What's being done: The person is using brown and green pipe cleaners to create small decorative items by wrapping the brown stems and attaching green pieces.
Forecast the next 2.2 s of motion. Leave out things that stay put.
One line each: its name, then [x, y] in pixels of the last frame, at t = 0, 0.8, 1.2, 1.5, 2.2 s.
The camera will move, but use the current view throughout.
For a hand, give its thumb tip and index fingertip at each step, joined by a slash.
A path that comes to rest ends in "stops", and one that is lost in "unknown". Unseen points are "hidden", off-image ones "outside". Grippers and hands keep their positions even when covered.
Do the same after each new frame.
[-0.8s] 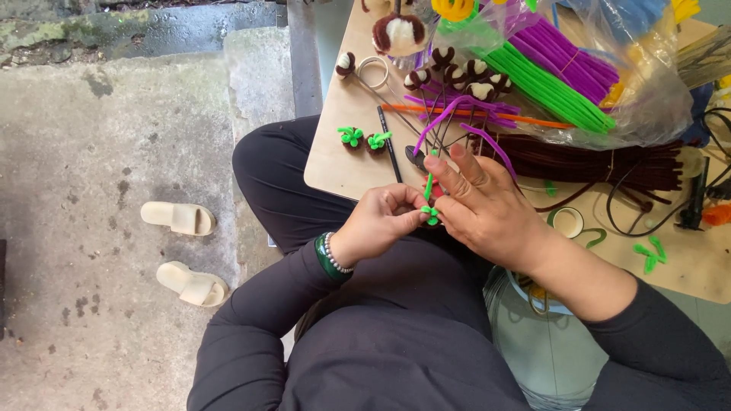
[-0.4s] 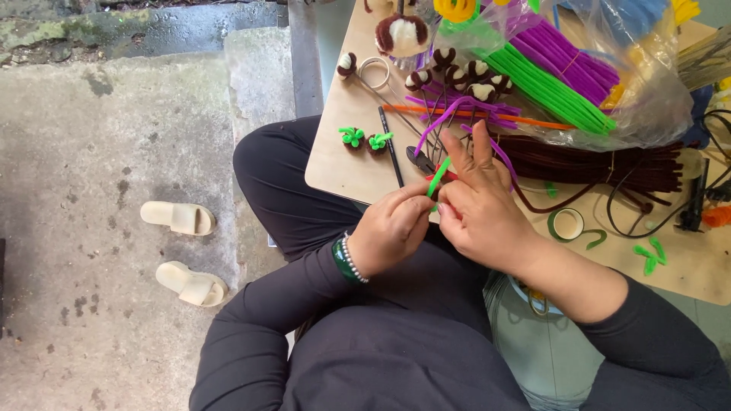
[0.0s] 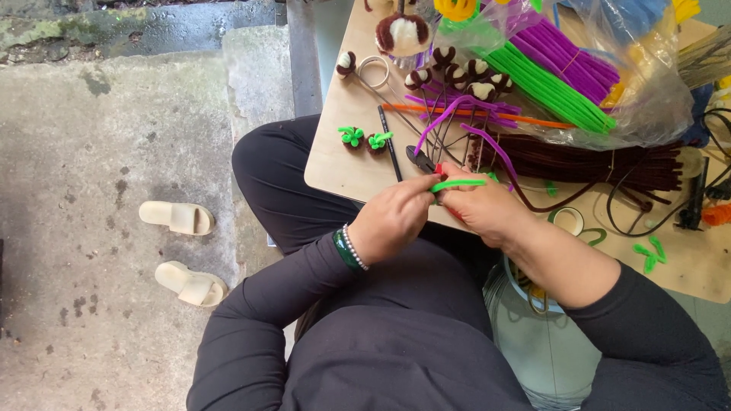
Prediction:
left hand: [432, 198]/[434, 193] [433, 201]/[433, 197] [436, 207]/[434, 163] [427, 197]/[432, 175] [422, 192]/[435, 178]
right hand: [436, 201]/[433, 202] [442, 202]/[449, 199] [449, 189]/[455, 188] [441, 199]/[445, 199] [446, 192]/[447, 201]

